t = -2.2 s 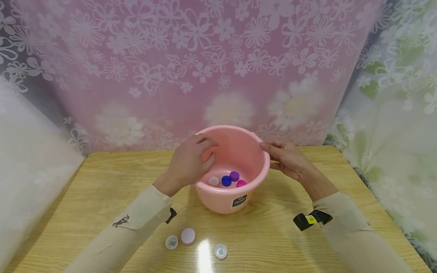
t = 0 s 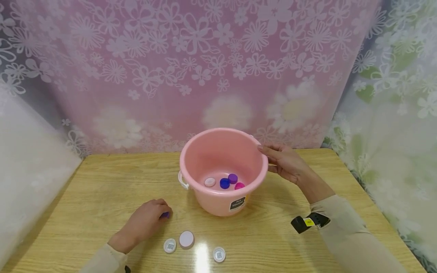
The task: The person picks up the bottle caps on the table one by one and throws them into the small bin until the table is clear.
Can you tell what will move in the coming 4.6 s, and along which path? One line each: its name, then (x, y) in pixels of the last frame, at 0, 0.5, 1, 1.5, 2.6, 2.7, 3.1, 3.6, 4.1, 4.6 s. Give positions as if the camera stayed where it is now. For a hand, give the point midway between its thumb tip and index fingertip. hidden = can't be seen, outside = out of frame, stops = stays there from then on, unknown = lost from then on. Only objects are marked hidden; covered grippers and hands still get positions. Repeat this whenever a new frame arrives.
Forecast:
purple bottle cap: (165, 215) (162, 209) (152, 178) (175, 146) (218, 170) (226, 174) stops
left hand: (175, 216) (172, 210) (164, 179) (189, 148) (226, 161) (224, 160) (224, 151) (179, 147) (178, 216) (180, 246)

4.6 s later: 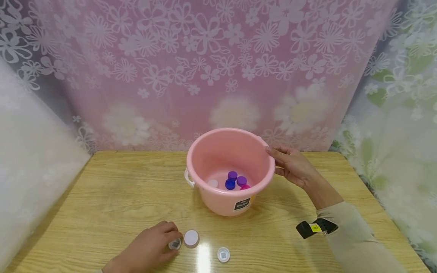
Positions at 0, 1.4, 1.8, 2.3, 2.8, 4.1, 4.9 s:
white bottle cap with QR code: (175, 243) (161, 167) (199, 146) (219, 153) (220, 176) (247, 182) (247, 182)
left hand: (186, 245) (174, 169) (212, 147) (231, 155) (230, 158) (202, 237) (202, 240)

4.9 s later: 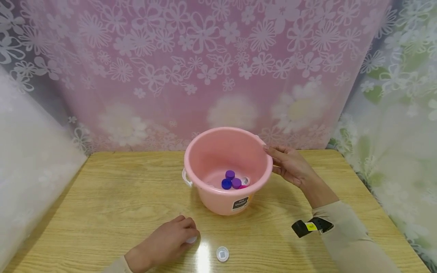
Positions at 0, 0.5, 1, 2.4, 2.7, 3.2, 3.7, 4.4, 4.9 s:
large pale pink bottle cap: (190, 239) (175, 222) (159, 176) (213, 155) (214, 155) (223, 174) stops
left hand: (200, 240) (184, 221) (171, 178) (223, 158) (223, 159) (223, 154) (186, 149) (197, 237) (194, 242)

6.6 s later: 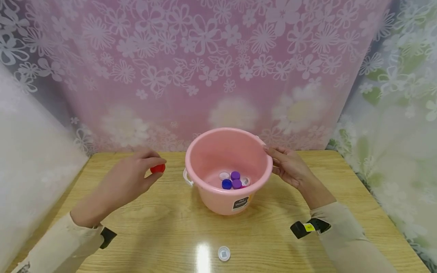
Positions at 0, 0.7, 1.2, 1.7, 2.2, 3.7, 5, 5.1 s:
red bottle cap: (158, 168) (210, 145) (216, 154) (210, 183) stops
white bottle cap with QR code: (224, 253) (224, 253) (224, 253) (224, 253) (224, 253) hidden (227, 174) (219, 161)
left hand: (170, 172) (221, 151) (226, 158) (226, 156) (231, 171) (237, 271) (231, 178) (228, 165)

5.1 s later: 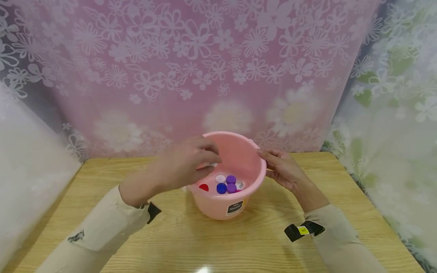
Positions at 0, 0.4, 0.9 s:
white bottle cap with QR code: (213, 165) (209, 151) (210, 159)
left hand: (222, 169) (219, 155) (219, 162)

